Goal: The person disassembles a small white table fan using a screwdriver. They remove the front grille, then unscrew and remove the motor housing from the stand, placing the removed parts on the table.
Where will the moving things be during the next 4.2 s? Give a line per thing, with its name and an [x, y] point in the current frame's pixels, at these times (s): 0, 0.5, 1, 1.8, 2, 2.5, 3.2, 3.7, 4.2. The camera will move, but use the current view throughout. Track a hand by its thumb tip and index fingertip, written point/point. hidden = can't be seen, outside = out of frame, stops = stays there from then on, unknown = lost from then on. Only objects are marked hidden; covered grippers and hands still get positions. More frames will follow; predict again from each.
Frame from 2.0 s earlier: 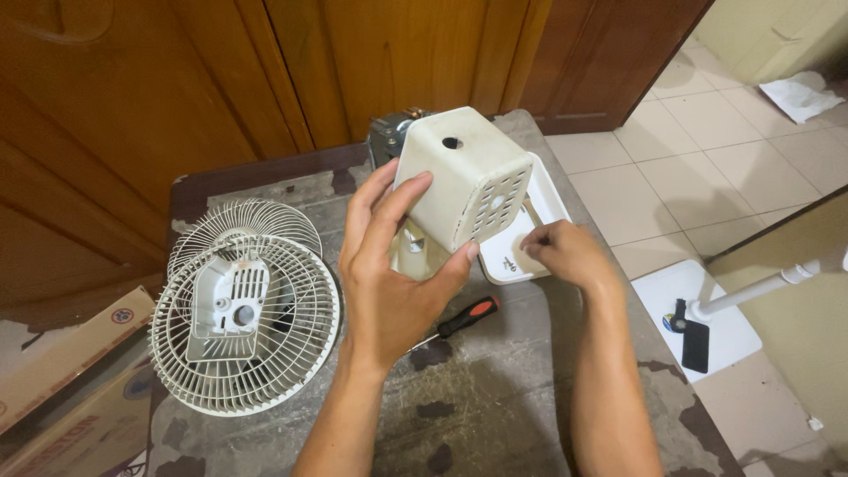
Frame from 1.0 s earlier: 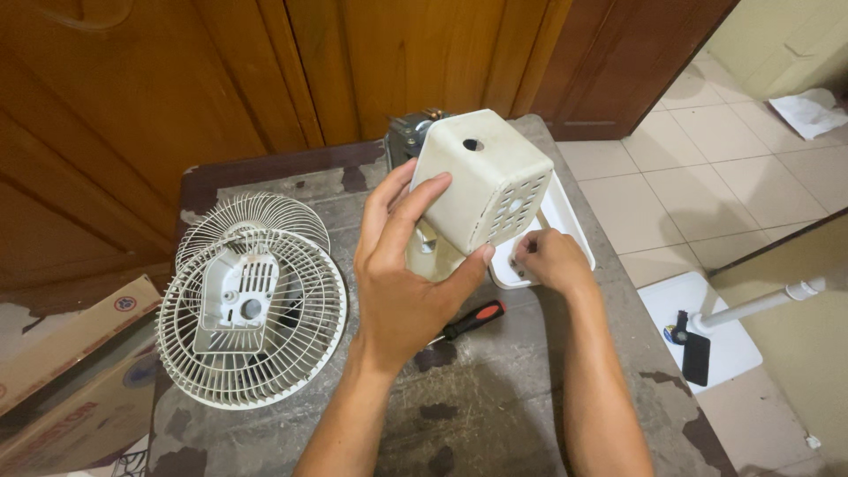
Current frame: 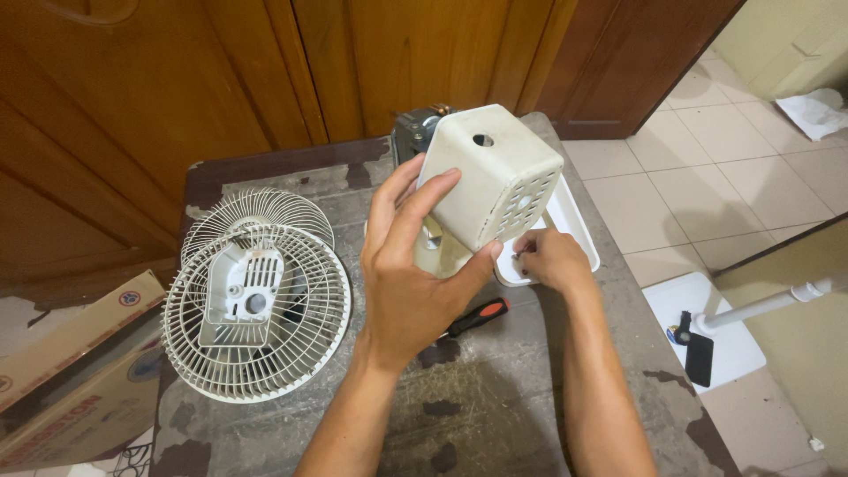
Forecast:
right hand: [522, 264]/[521, 251] [522, 254]/[524, 249] [524, 265]/[524, 255] [523, 276]/[529, 269] [524, 251]/[529, 249] [566, 228]/[565, 226] [551, 255]/[552, 258] [567, 235]/[561, 238] [572, 226]/[568, 221]

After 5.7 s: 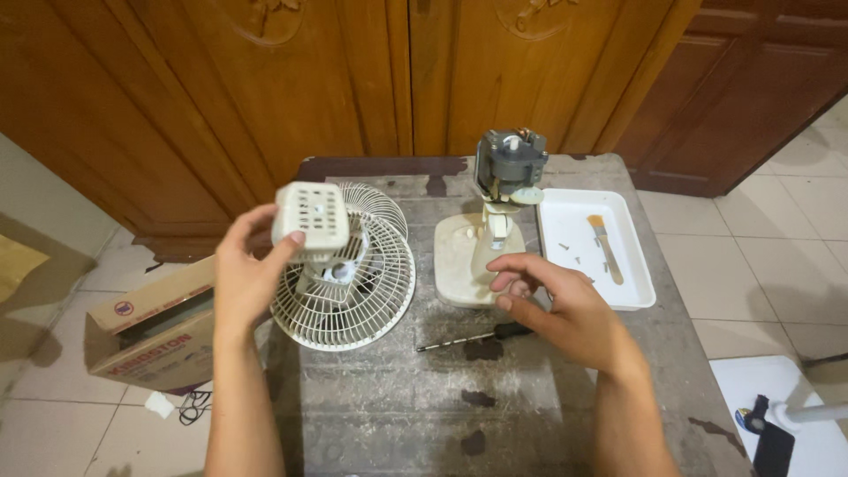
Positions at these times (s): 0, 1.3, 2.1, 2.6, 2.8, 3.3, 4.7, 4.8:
white vented motor cover: [311, 221] [328, 231] stops
fan stand with motor: [497, 225] [497, 225] [514, 211] [538, 212] [541, 211] [532, 219] [546, 228] [540, 235]
left hand: [300, 237]/[280, 209] [522, 242]/[469, 196] [514, 248]/[502, 204] [551, 261]/[533, 217] [559, 260]/[538, 218] [548, 260]/[527, 221] [518, 268]/[529, 232] [517, 274]/[528, 246]
right hand: [502, 307]/[490, 269] [569, 271]/[565, 243] [576, 258]/[572, 233] [554, 256]/[551, 234] [556, 253]/[556, 230] [537, 257]/[543, 235] [556, 243]/[573, 205] [545, 247]/[566, 219]

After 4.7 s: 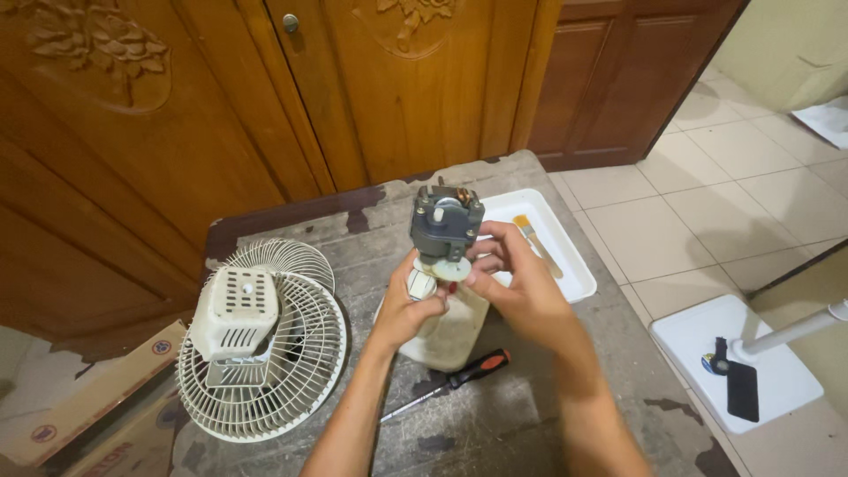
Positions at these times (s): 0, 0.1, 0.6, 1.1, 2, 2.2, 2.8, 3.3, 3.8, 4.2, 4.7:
fan stand with motor: [439, 278] [436, 285] [423, 296] [419, 313] [413, 303] [415, 302] [412, 294] [428, 310] [422, 305] stops
black and red screwdriver: [456, 380] [456, 380] [456, 380] [456, 380] [454, 411] [457, 411] [478, 421] [521, 372] [531, 372] stops
left hand: [443, 303]/[446, 263] [444, 309]/[450, 276] [421, 330]/[441, 294] [429, 335]/[439, 303] [409, 331]/[389, 296] [410, 330]/[388, 296] [408, 323]/[384, 291] [417, 325]/[403, 284] stops
right hand: [466, 278]/[476, 233] [457, 283]/[473, 248] [443, 285]/[459, 292] [454, 311]/[463, 308] [475, 418]/[489, 377] [479, 432]/[483, 402] [507, 443]/[514, 420] [549, 410]/[540, 380] [559, 408]/[551, 380] stops

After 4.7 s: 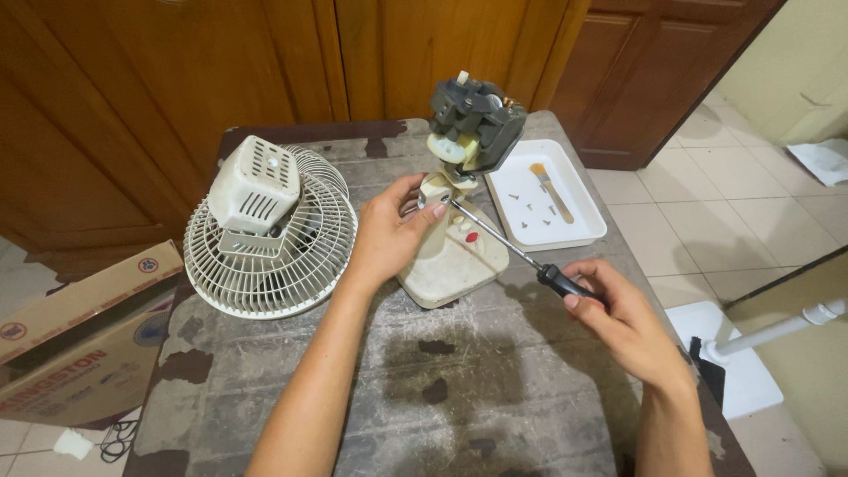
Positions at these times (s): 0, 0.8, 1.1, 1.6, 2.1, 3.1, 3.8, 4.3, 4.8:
black and red screwdriver: [546, 273] [537, 278] [524, 284] [530, 280] [526, 281] [526, 272] [502, 281] [512, 277] [527, 278]
right hand: [570, 303]/[564, 281] [581, 313]/[565, 273] [554, 310]/[541, 275] [561, 299]/[574, 276] [567, 323]/[581, 296] [589, 309]/[602, 287] [544, 333]/[574, 309] [556, 331]/[590, 299] [572, 328]/[598, 303]

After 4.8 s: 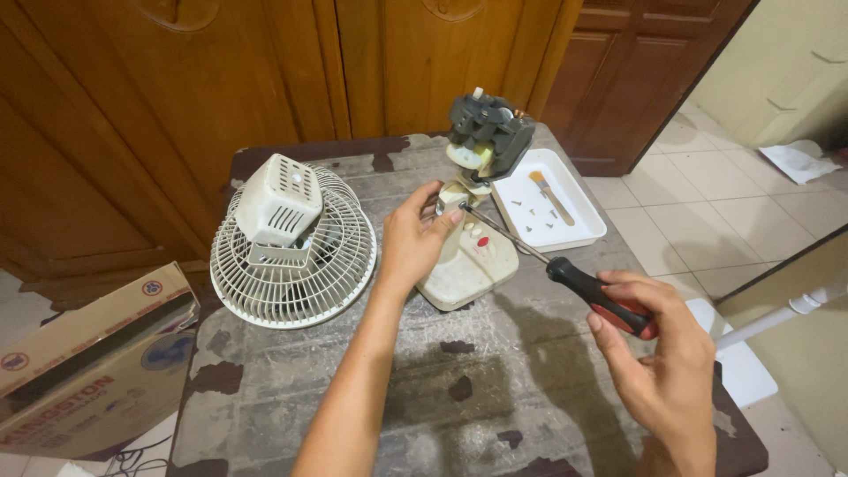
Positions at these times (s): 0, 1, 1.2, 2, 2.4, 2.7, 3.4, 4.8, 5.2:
right hand: [594, 313]/[616, 289] [583, 318]/[624, 284] [604, 301]/[638, 269] [603, 303]/[629, 268] [603, 299]/[635, 261] [592, 312]/[634, 269] [585, 313]/[619, 277] [577, 310]/[621, 265] [579, 309]/[613, 273]

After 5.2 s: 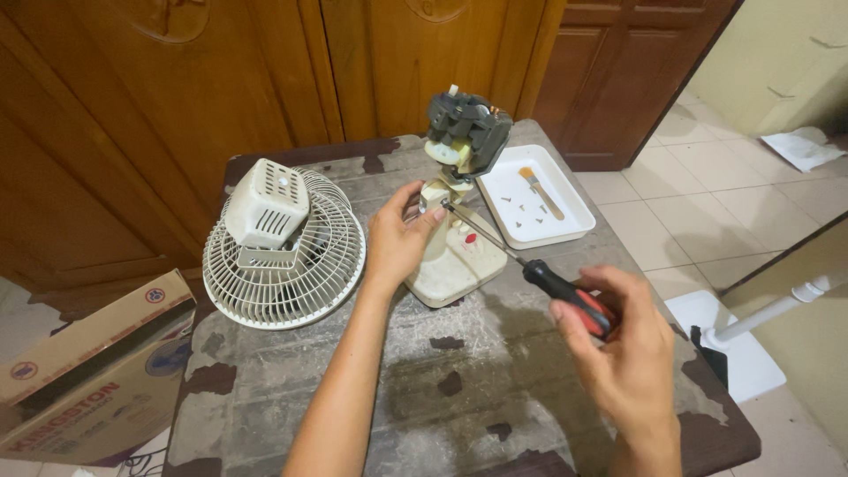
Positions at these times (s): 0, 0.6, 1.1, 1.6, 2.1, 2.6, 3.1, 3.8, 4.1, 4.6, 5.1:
black and red screwdriver: [531, 269] [536, 271] [534, 264] [511, 293] [515, 292] [519, 278] [514, 276] [507, 277] [510, 280] [505, 274] [505, 275]
left hand: [441, 213]/[421, 182] [429, 228]/[425, 222] [432, 206]/[451, 203] [429, 206]/[441, 203] [429, 207]/[441, 204] [431, 205]/[444, 201] [431, 206]/[443, 203] [427, 203]/[443, 198] stops
right hand: [557, 303]/[589, 266] [554, 304]/[582, 284] [556, 293]/[586, 273] [539, 292]/[561, 264] [536, 316]/[545, 296] [540, 300]/[550, 285] [548, 309]/[556, 276] [532, 320]/[534, 295] [538, 308]/[554, 279] [523, 313]/[555, 286] [525, 318]/[557, 285]

